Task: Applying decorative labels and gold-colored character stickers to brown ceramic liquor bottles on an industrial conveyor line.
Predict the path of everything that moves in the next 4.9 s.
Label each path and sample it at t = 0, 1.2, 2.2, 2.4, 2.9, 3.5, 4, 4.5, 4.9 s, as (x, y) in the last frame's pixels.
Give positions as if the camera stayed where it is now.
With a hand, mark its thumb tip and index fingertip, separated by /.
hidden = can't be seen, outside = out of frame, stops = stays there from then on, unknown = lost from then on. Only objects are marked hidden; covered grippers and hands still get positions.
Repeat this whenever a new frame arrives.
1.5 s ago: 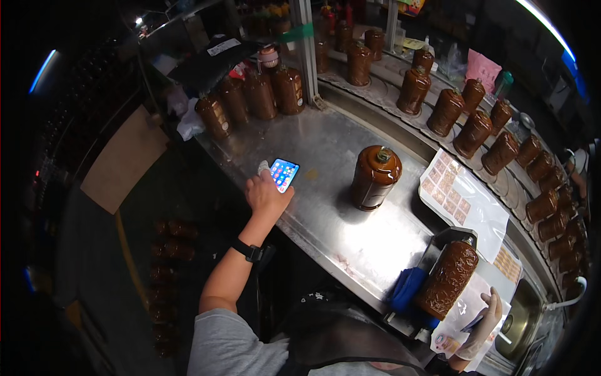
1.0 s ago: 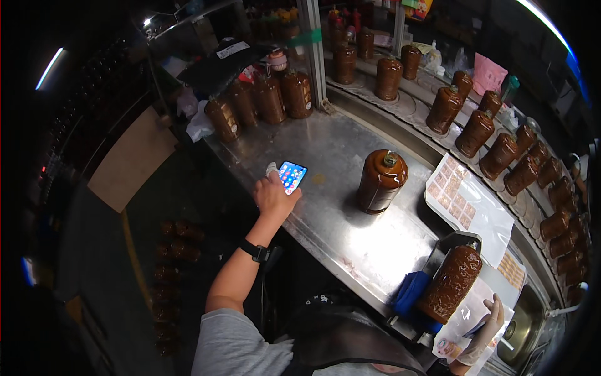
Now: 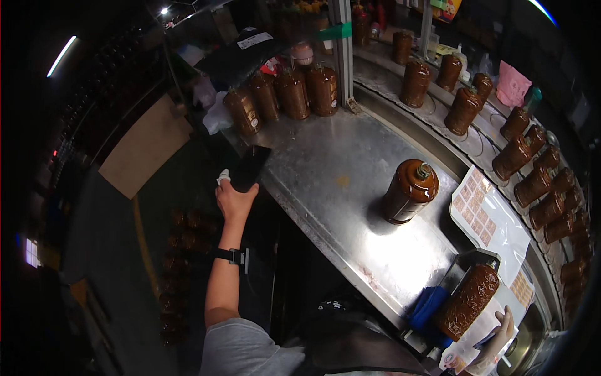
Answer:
black smartphone: (250, 168) (236, 134) hidden hidden hidden hidden hidden hidden hidden
brown embossed ceramic bottle: (468, 301) (468, 301) (425, 279) (424, 281) (428, 279) (413, 269) (431, 268) (440, 276) (447, 276)
dark blue squeegee card: (487, 339) (475, 339) (438, 339) (440, 339) (443, 339) (448, 348) (452, 356) (493, 322) (496, 226)
left hand: (254, 185)/(226, 171) (244, 134)/(224, 134) (437, 281)/(444, 231) (448, 289)/(446, 242) (421, 307)/(449, 240) (394, 293)/(415, 253) (410, 299)/(443, 255) (409, 300)/(427, 243) (405, 270)/(409, 228)
right hand: (509, 315)/(509, 308) (500, 312)/(499, 307) (452, 306)/(463, 289) (450, 306)/(462, 288) (460, 302)/(464, 291) (470, 317)/(471, 308) (473, 325)/(474, 317) (509, 285)/(510, 279) (496, 191)/(498, 190)

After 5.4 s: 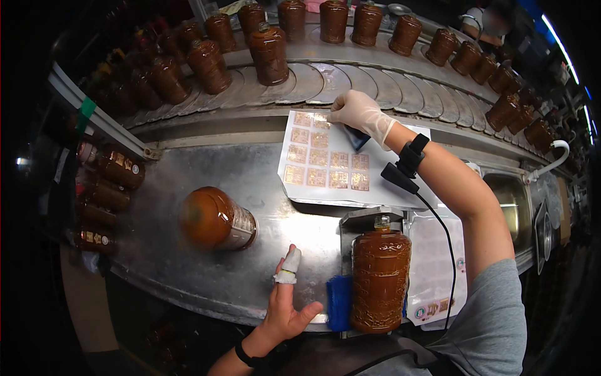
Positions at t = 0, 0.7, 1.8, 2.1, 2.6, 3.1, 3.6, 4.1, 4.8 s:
small square gold character decal: (321, 121) (362, 128) (435, 269) (395, 303) (389, 288) (389, 283) stops
dark blue squeegee card: (357, 137) (406, 157) (464, 299) (443, 321) (427, 314) (415, 315) stops
left hand: (321, 305)/(293, 254) (325, 304)/(302, 256) (366, 320)/(342, 258) (369, 318)/(348, 261) (378, 277)/(351, 229) (380, 281)/(353, 230) (376, 280)/(351, 231) (376, 284)/(352, 233) (374, 285)/(347, 231)
right hand: (332, 118)/(336, 113) (372, 127)/(374, 126) (445, 266)/(447, 264) (412, 297)/(414, 293) (407, 275)/(410, 268) (394, 283)/(412, 261) stops

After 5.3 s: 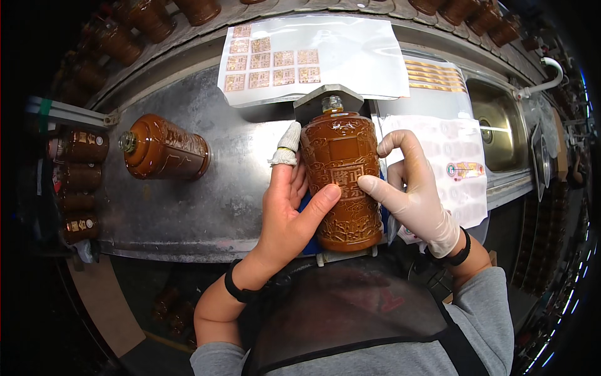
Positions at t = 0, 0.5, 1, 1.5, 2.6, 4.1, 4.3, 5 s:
small square gold character decal: (347, 182) (347, 182) (343, 178) hidden (347, 170) (347, 170) (347, 170) hidden
dark blue squeegee card: (393, 227) (392, 227) (427, 173) (371, 180) (335, 197) (336, 186) (346, 236) (470, 224)
left hand: (337, 188)/(297, 129) (336, 189)/(296, 130) (334, 186)/(302, 129) (338, 189)/(297, 126) (315, 189)/(292, 139) (313, 233)/(288, 174) (334, 252)/(299, 178) (344, 238)/(353, 188)
right hand: (361, 183)/(383, 157) (361, 182)/(383, 157) (427, 122)/(412, 133) (377, 178)/(380, 143) (364, 223)/(332, 210) (365, 210)/(342, 197) (371, 252)/(352, 241) (466, 188)/(464, 182)

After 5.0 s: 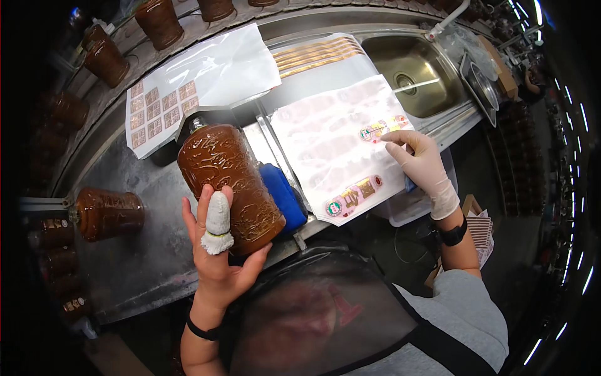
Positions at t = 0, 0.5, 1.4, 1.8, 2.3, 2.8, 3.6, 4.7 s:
dark blue squeegee card: (410, 180) (402, 116) (433, 135) (490, 101) hidden (561, 118) hidden (409, 239)
white decal backing sheet, nearly empty: (344, 150) (345, 148) (366, 158) (405, 145) (526, 141) (500, 145) (482, 152) hidden
long gold character decal with round emblems: (353, 196) (353, 196) (356, 203) (380, 214) (487, 219) (426, 171) (375, 155) (321, 196)
left hand: (260, 242)/(227, 193) (249, 264)/(186, 215) (283, 278)/(238, 226) (315, 236)/(301, 202) (372, 167)/(323, 123) (388, 147)/(367, 132) (361, 167)/(342, 139) (365, 226)/(342, 169)
right hand: (389, 146)/(386, 141) (388, 85)/(382, 73) (428, 77)/(430, 75) (483, 37)/(481, 37) unknown

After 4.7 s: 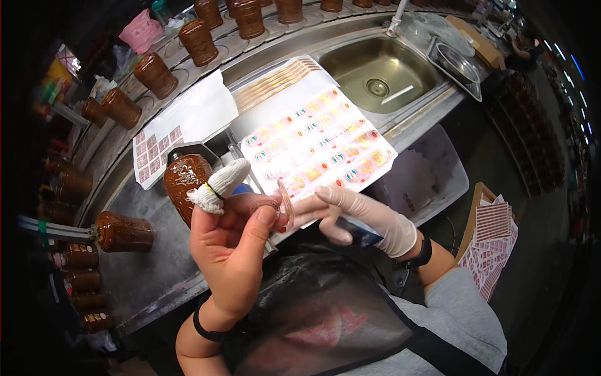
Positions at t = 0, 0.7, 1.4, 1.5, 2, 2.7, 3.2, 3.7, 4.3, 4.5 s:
brown embossed ceramic bottle: (193, 191) (193, 191) (202, 202) (211, 198) (207, 200) stops
dark blue squeegee card: (360, 230) (406, 98) hidden hidden hidden (234, 160) (224, 175) (221, 178) stops
long gold character decal with round emblems: (285, 203) (383, 91) (389, 85) (386, 82) (268, 145) (197, 188) (198, 195) stops
left hand: (265, 210)/(239, 167) (199, 218)/(185, 191) (223, 247)/(174, 210) (241, 246)/(186, 205) (232, 237)/(187, 206) (209, 217)/(182, 193) (213, 222)/(187, 195) (209, 217)/(188, 195) (210, 218)/(190, 196) (210, 218)/(183, 196)
right hand: (318, 192)/(293, 216) (381, 80)/(382, 81) (390, 71)/(393, 73) (390, 68)/(392, 71) (284, 125)/(286, 120) (194, 162)/(201, 159) (190, 167)/(193, 162) stops

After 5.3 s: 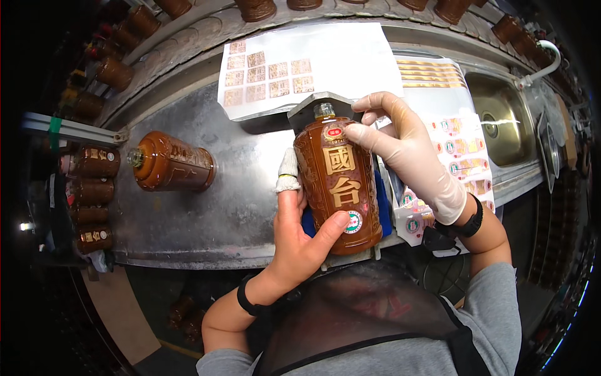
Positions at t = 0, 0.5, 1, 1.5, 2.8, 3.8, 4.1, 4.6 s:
dark blue squeegee card: (395, 186) (396, 185) (394, 190) (396, 192) (398, 226) (396, 230) (399, 222) (396, 225)
left hand: (347, 212)/(307, 160) (346, 213)/(308, 158) (327, 146)/(304, 121) (310, 144)/(297, 119) (343, 197)/(303, 149) (345, 198)/(306, 152) (337, 190)/(304, 147) (333, 189)/(307, 150)
right hand: (349, 133)/(357, 112) (350, 131)/(356, 112) (350, 144)/(356, 115) (354, 143)/(358, 115) (358, 198)/(370, 133) (354, 203)/(371, 131) (357, 188)/(371, 132) (354, 186)/(369, 132)

